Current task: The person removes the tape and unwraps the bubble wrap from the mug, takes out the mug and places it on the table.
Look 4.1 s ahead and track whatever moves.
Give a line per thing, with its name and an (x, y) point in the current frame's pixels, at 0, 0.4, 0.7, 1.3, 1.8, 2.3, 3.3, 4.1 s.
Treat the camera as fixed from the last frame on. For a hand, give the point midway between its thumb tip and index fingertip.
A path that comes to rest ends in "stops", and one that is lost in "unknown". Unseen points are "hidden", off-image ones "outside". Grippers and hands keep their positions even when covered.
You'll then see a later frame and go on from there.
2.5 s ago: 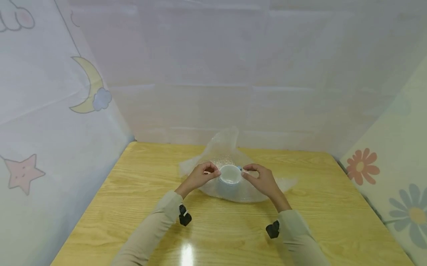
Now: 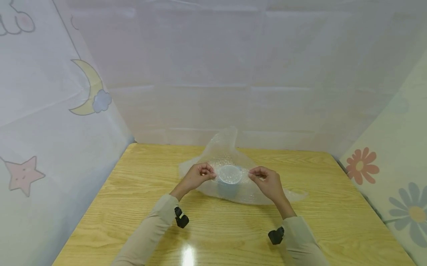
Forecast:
clear bubble wrap sheet: (228, 174) (228, 174) (229, 174) (228, 175) (228, 175) (229, 176) (230, 180) (232, 191)
left hand: (219, 177) (218, 178) (218, 178) (217, 182) (217, 180) (218, 176) (216, 194) (215, 207)
right hand: (254, 175) (255, 176) (256, 177) (258, 183) (258, 179) (259, 180) (258, 199) (258, 213)

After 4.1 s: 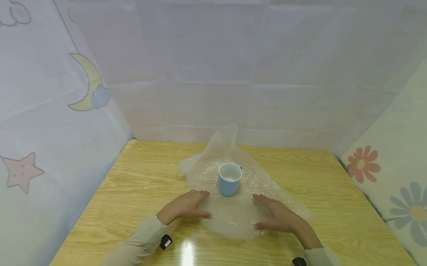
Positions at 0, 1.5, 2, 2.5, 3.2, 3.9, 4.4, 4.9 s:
left hand: (215, 205) (213, 215) (207, 211) (210, 205) (186, 165) (185, 161) (183, 151) (181, 146)
right hand: (259, 211) (259, 218) (258, 223) (256, 221) (255, 201) (254, 214) (254, 215) (254, 204)

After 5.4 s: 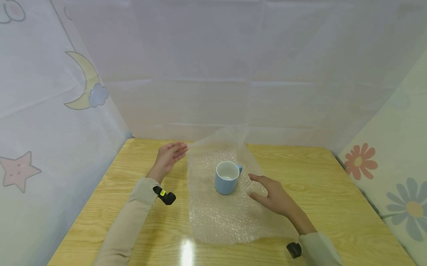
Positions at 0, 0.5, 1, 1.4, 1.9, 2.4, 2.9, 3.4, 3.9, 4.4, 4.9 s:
blue mug with white interior: (227, 178) (227, 178) (227, 178) (227, 178) (227, 178) (227, 178) (227, 178) (228, 179) (228, 180) (228, 179) (237, 172)
left hand: (187, 144) (197, 152) (207, 172) (215, 189) (217, 205) (216, 212) (216, 213) unknown
right hand: (254, 185) (254, 169) (253, 160) (249, 159) (245, 161) (243, 164) (241, 166) (245, 171) (245, 172) (248, 173) (256, 169)

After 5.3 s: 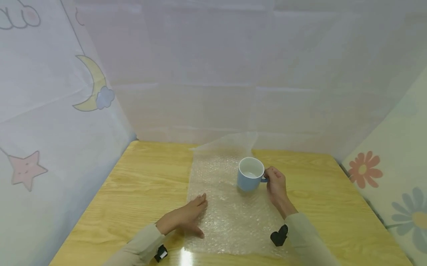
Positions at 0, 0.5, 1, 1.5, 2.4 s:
blue mug with white interior: (250, 174) (267, 176) (278, 178) stops
right hand: (271, 174) (288, 178) (299, 181) stops

